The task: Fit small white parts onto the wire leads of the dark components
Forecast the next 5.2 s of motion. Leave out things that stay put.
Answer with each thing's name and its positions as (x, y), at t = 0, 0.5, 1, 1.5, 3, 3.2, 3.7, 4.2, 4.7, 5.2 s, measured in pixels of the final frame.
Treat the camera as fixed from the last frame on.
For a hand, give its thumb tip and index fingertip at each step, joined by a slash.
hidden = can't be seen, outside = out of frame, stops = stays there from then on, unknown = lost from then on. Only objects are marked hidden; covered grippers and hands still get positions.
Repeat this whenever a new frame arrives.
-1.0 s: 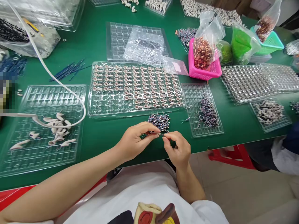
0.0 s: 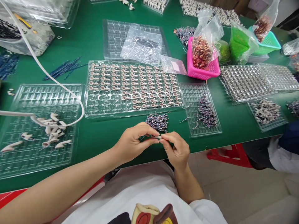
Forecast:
small white plastic shell: (158, 138) (160, 141) (159, 142) (159, 140) (159, 144) (158, 143) (162, 137) (161, 139) (104, 131) hidden
left hand: (158, 140)/(160, 138) (160, 142)/(161, 141) (160, 143)/(162, 143) (158, 142)/(161, 141) (159, 144)/(162, 143) (158, 145)/(161, 140) (158, 142)/(158, 138) (154, 140)/(155, 143) (93, 135)/(98, 139) (95, 120)/(94, 114)
right hand: (163, 141)/(162, 137) (162, 144)/(162, 140) (162, 144)/(162, 142) (163, 143)/(162, 140) (162, 146)/(163, 143) (162, 146)/(161, 144) (167, 139)/(167, 142) (166, 140)/(166, 143) (163, 144)/(161, 141) (164, 142)/(161, 141)

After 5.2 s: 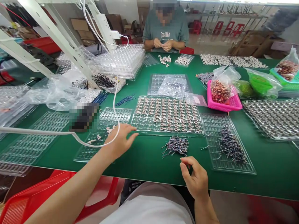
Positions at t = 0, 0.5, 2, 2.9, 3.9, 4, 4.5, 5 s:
small white plastic shell: hidden hidden (166, 153) (166, 152) (166, 152) (166, 151) (165, 150) (169, 147)
dark component with wire leads: hidden hidden (179, 159) (178, 158) (179, 159) (179, 159) (179, 158) (184, 155)
left hand: (137, 133)/(136, 129) (157, 120)/(154, 122) (177, 157)/(174, 163) (178, 156)/(173, 162) (176, 155)/(171, 160) (175, 155)/(171, 160) (174, 154)/(170, 159) (171, 147)/(176, 148)
right hand: (183, 164)/(181, 161) (191, 162)/(189, 159) (182, 164)/(180, 161) (181, 162)/(180, 158) (184, 163)/(183, 162) (184, 163)/(183, 163) (184, 163)/(184, 163) (189, 162)/(188, 162)

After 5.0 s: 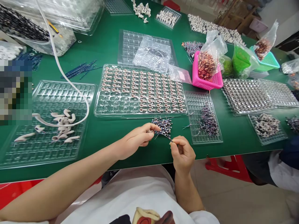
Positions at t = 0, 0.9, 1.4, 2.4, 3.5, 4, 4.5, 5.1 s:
small white plastic shell: (151, 131) (153, 133) (157, 134) (157, 133) (160, 136) (162, 138) (163, 140) (164, 143)
left hand: (154, 132)/(160, 132) (160, 137)/(161, 135) (159, 130)/(161, 132) (160, 130)/(159, 132) (161, 135)/(163, 133) (160, 138)/(163, 138) (161, 142)/(162, 138) (161, 144)/(164, 143)
right hand: (172, 143)/(172, 144) (172, 143)/(171, 144) (173, 143)/(172, 143) (172, 143)/(170, 144) (168, 144)/(168, 143) (168, 143)/(167, 142) (167, 144)/(166, 141) (167, 146)/(167, 143)

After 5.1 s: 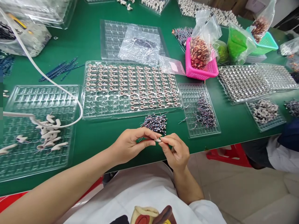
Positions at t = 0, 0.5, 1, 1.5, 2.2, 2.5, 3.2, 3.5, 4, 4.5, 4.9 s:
small white plastic shell: (158, 141) (158, 141) (159, 138) (159, 137) (118, 127) hidden hidden hidden hidden hidden hidden
small white plastic shell: hidden hidden hidden hidden hidden hidden hidden (110, 92) (140, 120) (132, 123) hidden
left hand: (155, 142)/(158, 141) (155, 142)/(157, 141) (157, 144)/(157, 134) (152, 137)/(154, 139) (107, 128)/(113, 131) (29, 124)/(30, 120) (104, 90)/(101, 93) (110, 94)/(109, 96) (142, 120)/(145, 114) (135, 120)/(137, 120) (149, 147)/(150, 141)
right hand: (161, 143)/(161, 141) (161, 145)/(161, 142) (165, 141)/(164, 142) (164, 139)/(164, 142) (166, 140)/(164, 138) (165, 141)/(162, 140) (165, 141)/(162, 142) (168, 140)/(165, 141) (150, 135)/(147, 136) (150, 136)/(147, 139) (156, 144)/(152, 145)

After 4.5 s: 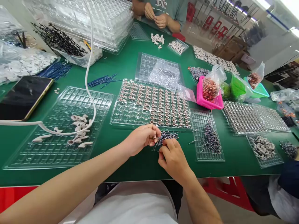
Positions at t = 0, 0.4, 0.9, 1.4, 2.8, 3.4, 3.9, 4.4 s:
left hand: (158, 134)/(160, 134) (166, 161)/(166, 156) (166, 153)/(164, 157) (167, 151)/(166, 157) (171, 150)/(167, 155) (172, 154)/(166, 158) (174, 154)/(166, 158) (171, 152)/(163, 153)
right hand: (163, 151)/(160, 153) (169, 160)/(167, 160) (173, 159)/(172, 153) (172, 157)/(171, 154) (172, 157)/(173, 156) (174, 159)/(174, 157) (177, 160)/(177, 159) (181, 159)/(179, 160)

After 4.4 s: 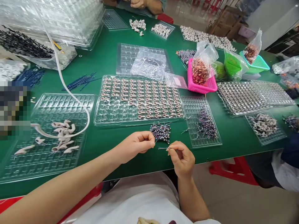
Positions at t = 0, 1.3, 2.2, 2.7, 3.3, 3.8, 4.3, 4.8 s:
small white plastic shell: hidden (156, 141) (156, 141) (156, 139) (160, 143) (160, 145) (163, 147) (163, 149)
left hand: (157, 144)/(150, 147) (158, 139)/(159, 139) (159, 140)/(159, 139) (158, 142)/(159, 137) (157, 145)/(162, 142) (157, 146)/(163, 143) (160, 150)/(166, 147) (160, 150)/(165, 149)
right hand: (171, 150)/(169, 151) (170, 149)/(169, 149) (169, 148)/(168, 149) (168, 148)/(167, 151) (165, 149)/(164, 149) (164, 148)/(162, 147) (165, 152)/(165, 148) (165, 152)/(164, 149)

